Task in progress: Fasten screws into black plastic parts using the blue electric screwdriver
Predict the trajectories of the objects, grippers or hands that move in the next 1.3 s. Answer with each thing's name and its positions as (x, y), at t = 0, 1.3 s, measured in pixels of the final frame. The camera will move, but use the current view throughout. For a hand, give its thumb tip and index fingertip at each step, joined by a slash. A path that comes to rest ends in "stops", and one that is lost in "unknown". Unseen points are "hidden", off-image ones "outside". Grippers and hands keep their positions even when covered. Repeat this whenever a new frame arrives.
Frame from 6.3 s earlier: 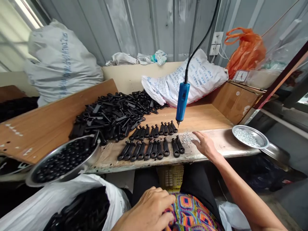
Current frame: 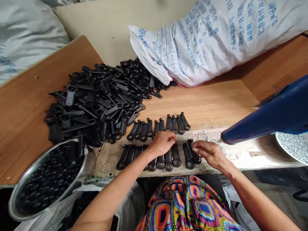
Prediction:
left hand: (159, 143)/(163, 144) (172, 150)/(176, 147)
right hand: (181, 150)/(179, 152) (183, 158)/(178, 149)

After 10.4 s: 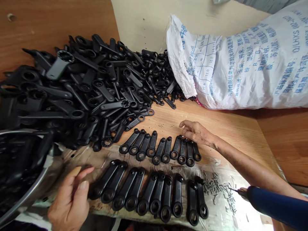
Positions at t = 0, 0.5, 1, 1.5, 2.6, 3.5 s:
small silver screw: (180, 127) (196, 136) hidden hidden hidden hidden
small silver screw: hidden hidden hidden (233, 202) hidden (175, 135)
right hand: (173, 135)/(167, 130) (183, 138)/(180, 137) (225, 209)/(221, 205) (214, 200)/(209, 196) unknown

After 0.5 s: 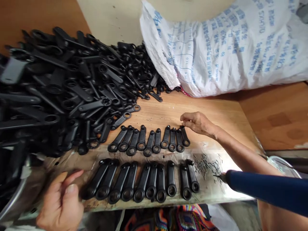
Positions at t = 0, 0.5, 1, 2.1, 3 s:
small silver screw: hidden hidden (217, 174) hidden (162, 125)
right hand: (170, 126)/(168, 125) (213, 182)/(209, 179) (202, 176)/(198, 174) unknown

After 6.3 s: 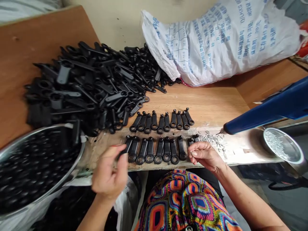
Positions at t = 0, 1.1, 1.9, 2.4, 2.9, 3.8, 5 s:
small silver screw: (190, 151) (163, 144) (163, 133) (165, 133) (167, 131) hidden hidden
left hand: (113, 157)/(110, 147) (146, 147)/(147, 138) (144, 138)/(150, 131) (147, 138)/(152, 133) (147, 140)/(152, 135) (144, 132)/(144, 120) (152, 140)/(155, 136)
right hand: (179, 156)/(176, 152) (151, 146)/(152, 144) (152, 139)/(152, 140) (154, 140)/(153, 141) (157, 134)/(154, 136) (146, 131)/(142, 130) unknown

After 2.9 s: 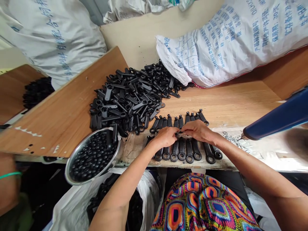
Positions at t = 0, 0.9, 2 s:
left hand: (161, 140)/(166, 135) (156, 131)/(157, 122) (167, 140)/(169, 137)
right hand: (170, 134)/(167, 135) (157, 129)/(154, 128) unknown

